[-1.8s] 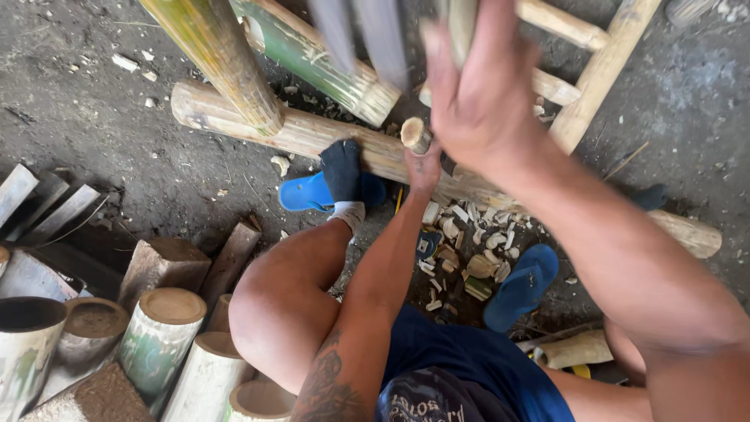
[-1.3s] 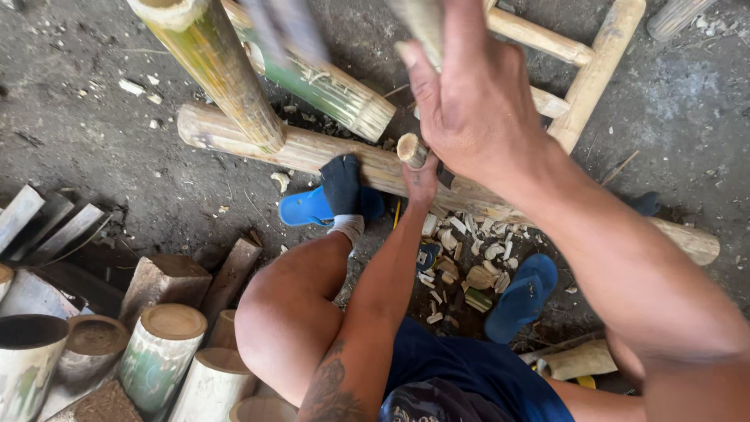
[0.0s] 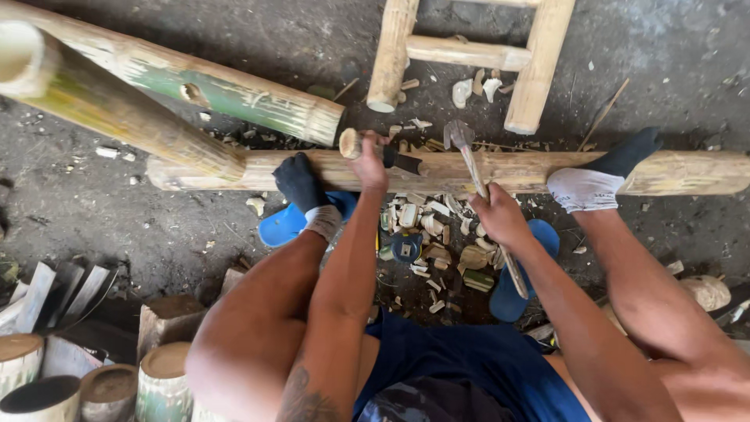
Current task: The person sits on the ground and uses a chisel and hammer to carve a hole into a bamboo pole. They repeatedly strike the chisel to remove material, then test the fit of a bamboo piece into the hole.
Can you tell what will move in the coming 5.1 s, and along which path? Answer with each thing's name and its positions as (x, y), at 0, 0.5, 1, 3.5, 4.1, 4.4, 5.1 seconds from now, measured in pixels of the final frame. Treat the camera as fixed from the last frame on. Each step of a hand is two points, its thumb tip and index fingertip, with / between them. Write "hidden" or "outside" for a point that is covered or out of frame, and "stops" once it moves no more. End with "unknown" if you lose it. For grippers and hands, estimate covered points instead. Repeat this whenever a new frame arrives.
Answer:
claw hammer with wooden handle: (477, 182) (481, 194) (555, 197) (678, 192) (534, 205) (560, 213) (530, 210)
chisel with wooden handle: (377, 152) (440, 100) (456, 123) (504, 162) (483, 181) (496, 159) (445, 103)
left hand: (371, 133)/(365, 131) (463, 90)/(447, 80) (487, 118)/(476, 94) (506, 183)/(514, 157) (491, 194)/(506, 159) (510, 178)/(516, 150) (463, 85)/(447, 60)
right hand: (469, 195)/(480, 200) (473, 209)/(472, 209) (533, 215)/(536, 213) (643, 207)/(643, 206) (528, 218)/(531, 213) (542, 224)/(546, 222) (513, 226)/(516, 223)

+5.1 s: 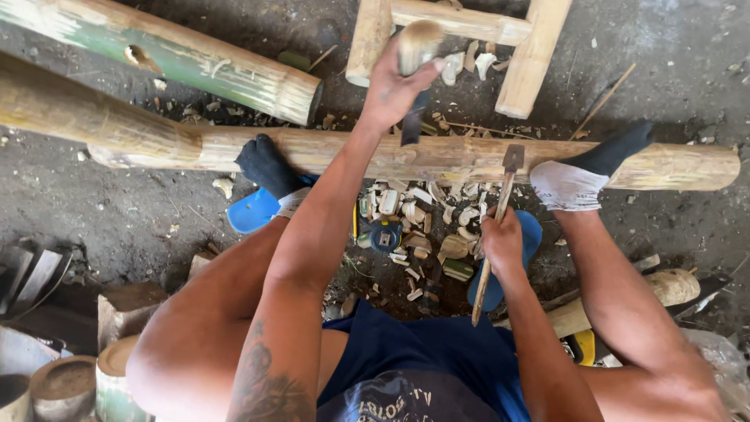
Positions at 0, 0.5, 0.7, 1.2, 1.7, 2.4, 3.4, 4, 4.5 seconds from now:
claw hammer with wooden handle: (504, 202) (490, 198) (490, 196) (489, 179) (394, 59) (333, 116) (348, 109) (474, 185) (478, 202)
chisel with wooden handle: (416, 82) (367, 108) (366, 105) (373, 126) (373, 120) (358, 122) (356, 117) (372, 101) (468, 104)
left hand: (435, 62)/(419, 31) (371, 77)/(368, 66) (375, 75)/(371, 62) (397, 111)/(386, 98) (392, 102)/(383, 90) (374, 106)/(364, 97) (373, 107)/(370, 97) (381, 77)/(381, 76) (494, 106)/(482, 77)
right hand: (485, 218)/(489, 214) (475, 215)/(477, 210) (475, 215)/(478, 211) (476, 193)/(479, 191) (409, 108)/(408, 80) (366, 134)/(361, 111) (371, 118)/(368, 97) (469, 203)/(472, 198) (468, 219)/(469, 208)

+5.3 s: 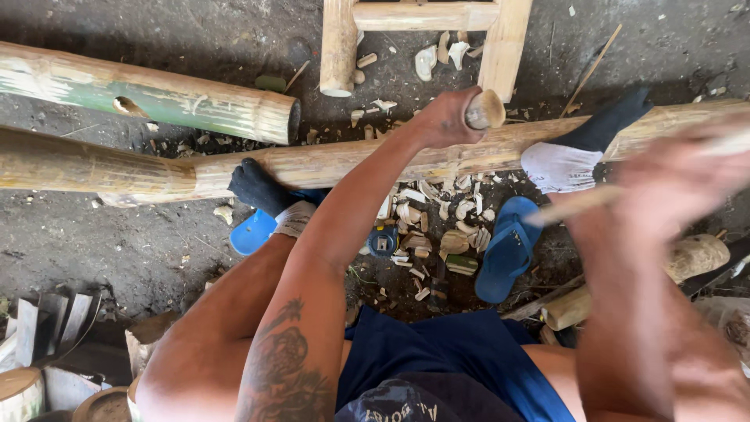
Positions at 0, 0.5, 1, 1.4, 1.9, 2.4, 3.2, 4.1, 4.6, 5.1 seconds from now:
claw hammer with wooden handle: (721, 145) outside (732, 144) (530, 155) (492, 180) (460, 176) (461, 184) (300, 137) (291, 124) (311, 151)
chisel with wooden handle: (466, 118) (469, 132) (468, 130) (464, 129) (460, 134) (278, 68) (322, 152) (338, 140) (334, 142) (343, 149)
left hand: (480, 138)/(487, 104) (478, 150)/(485, 108) (473, 153)/(481, 112) (469, 151)/(472, 116) (466, 153)/(469, 115) (260, 65)/(240, 49) (318, 133)/(306, 131) (350, 121)/(337, 115) (346, 130)/(335, 122) (353, 132)/(346, 127)
right hand: (623, 145)/(631, 135) (726, 146)/(724, 143) (666, 162)/(675, 147) (530, 181)/(534, 171) (479, 191)/(482, 187) (453, 199)/(454, 194) (454, 204)/(454, 199) (346, 161)/(342, 132) (333, 151)/(333, 126) (345, 158)/(338, 134)

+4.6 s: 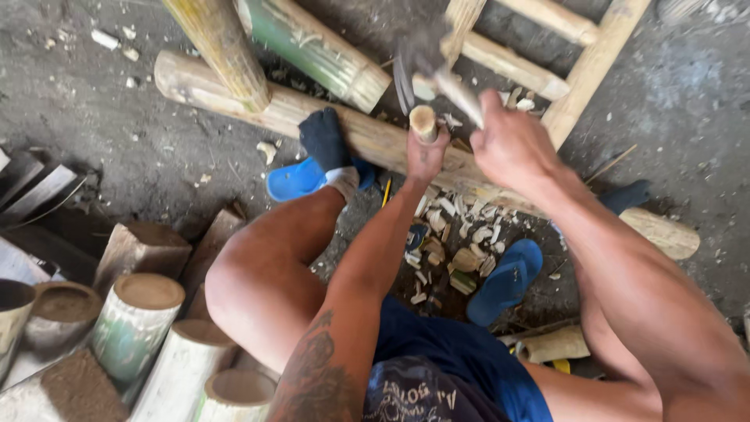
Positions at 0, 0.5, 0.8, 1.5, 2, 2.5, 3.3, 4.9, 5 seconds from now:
claw hammer with wooden handle: (462, 98) (447, 130) (488, 57) (530, 213) (565, 242) (579, 246) (706, 249) outside outside
chisel with wooden handle: (428, 136) (431, 145) (434, 142) (458, 138) (508, 130) (518, 134) (544, 177) (532, 183) (535, 180)
left hand: (445, 130)/(439, 120) (448, 135)/(445, 128) (448, 137)/(444, 128) (483, 138)/(480, 124) (544, 122)/(528, 95) (544, 138)/(544, 117) (552, 195)/(566, 173) (529, 200)/(549, 167) (530, 199)/(547, 172)
right hand: (490, 135)/(493, 117) (478, 148)/(477, 127) (488, 103)/(498, 77) (526, 228)/(527, 223) (546, 257)/(550, 252) (557, 260)/(561, 255) (653, 246)/(668, 240) outside/(733, 260) (716, 256)/(701, 248)

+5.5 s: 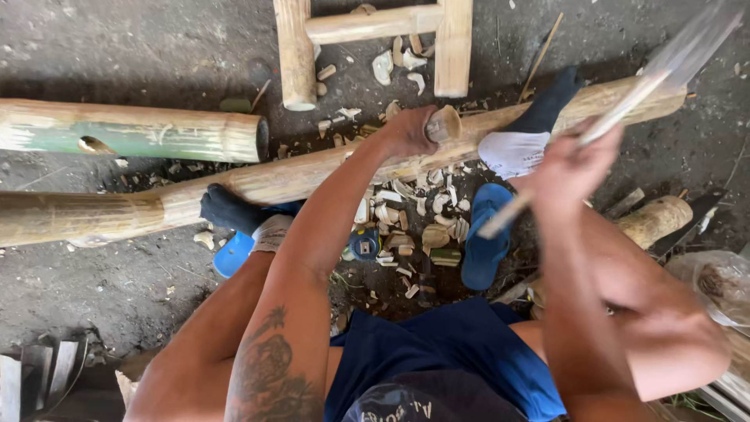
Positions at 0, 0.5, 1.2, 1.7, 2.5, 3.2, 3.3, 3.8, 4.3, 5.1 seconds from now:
claw hammer with wooden handle: (609, 120) (464, 179) (467, 175) (468, 177) (460, 131) (535, 110) (571, 112) (475, 162) (485, 178) (514, 175)
chisel with wooden handle: (429, 131) (373, 137) (414, 133) (373, 107) (402, 118) (401, 126) (404, 131) (353, 139) (404, 118) (405, 130)
left hand: (434, 155)/(437, 115) (400, 149)/(393, 115) (442, 150)/(432, 109) (396, 96)/(375, 65) (423, 132)/(420, 102) (419, 145)/(414, 101) (419, 145)/(413, 104) (384, 131)/(368, 108) (435, 120)/(423, 84) (424, 144)/(412, 94)
right hand: (537, 150)/(546, 142) (461, 195)/(462, 189) (458, 197)/(459, 194) (457, 198)/(460, 193) (464, 152)/(466, 132) (504, 144)/(508, 132) (491, 148)/(497, 133) (468, 179)/(470, 173) (477, 197)/(479, 192) (500, 192)/(502, 190)

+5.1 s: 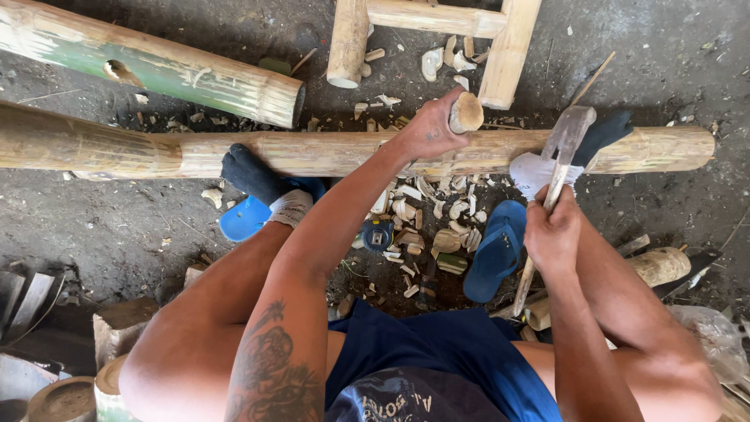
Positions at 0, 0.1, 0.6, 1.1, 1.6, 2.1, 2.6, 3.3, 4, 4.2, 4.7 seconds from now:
claw hammer with wooden handle: (555, 188) (561, 185) (558, 173) (598, 179) (542, 178) (490, 170) (506, 175) (482, 164) (540, 36) (453, 54) (432, 83)
chisel with wooden handle: (448, 123) (449, 129) (456, 141) (456, 142) (456, 144) (442, 134) (284, 72) (378, 83) (383, 80) (387, 76) (386, 83)
left hand: (465, 141)/(462, 89) (467, 149)/(472, 97) (462, 164)/(479, 113) (460, 167)/(476, 115) (463, 171)/(483, 125) (450, 167)/(463, 121) (302, 40)/(276, 28) (395, 66)/(388, 52) (399, 70)/(397, 47) (402, 79)/(398, 46) (402, 86)/(405, 64)
right hand: (537, 202)/(540, 201) (545, 201)/(548, 197) (540, 193)/(549, 188) (597, 193)/(594, 182) (532, 202)/(544, 189) (483, 197)/(491, 187) (497, 192)/(501, 184) (475, 174)/(478, 172) (526, 71)/(525, 58) (450, 79)/(451, 54) (438, 96)/(445, 75)

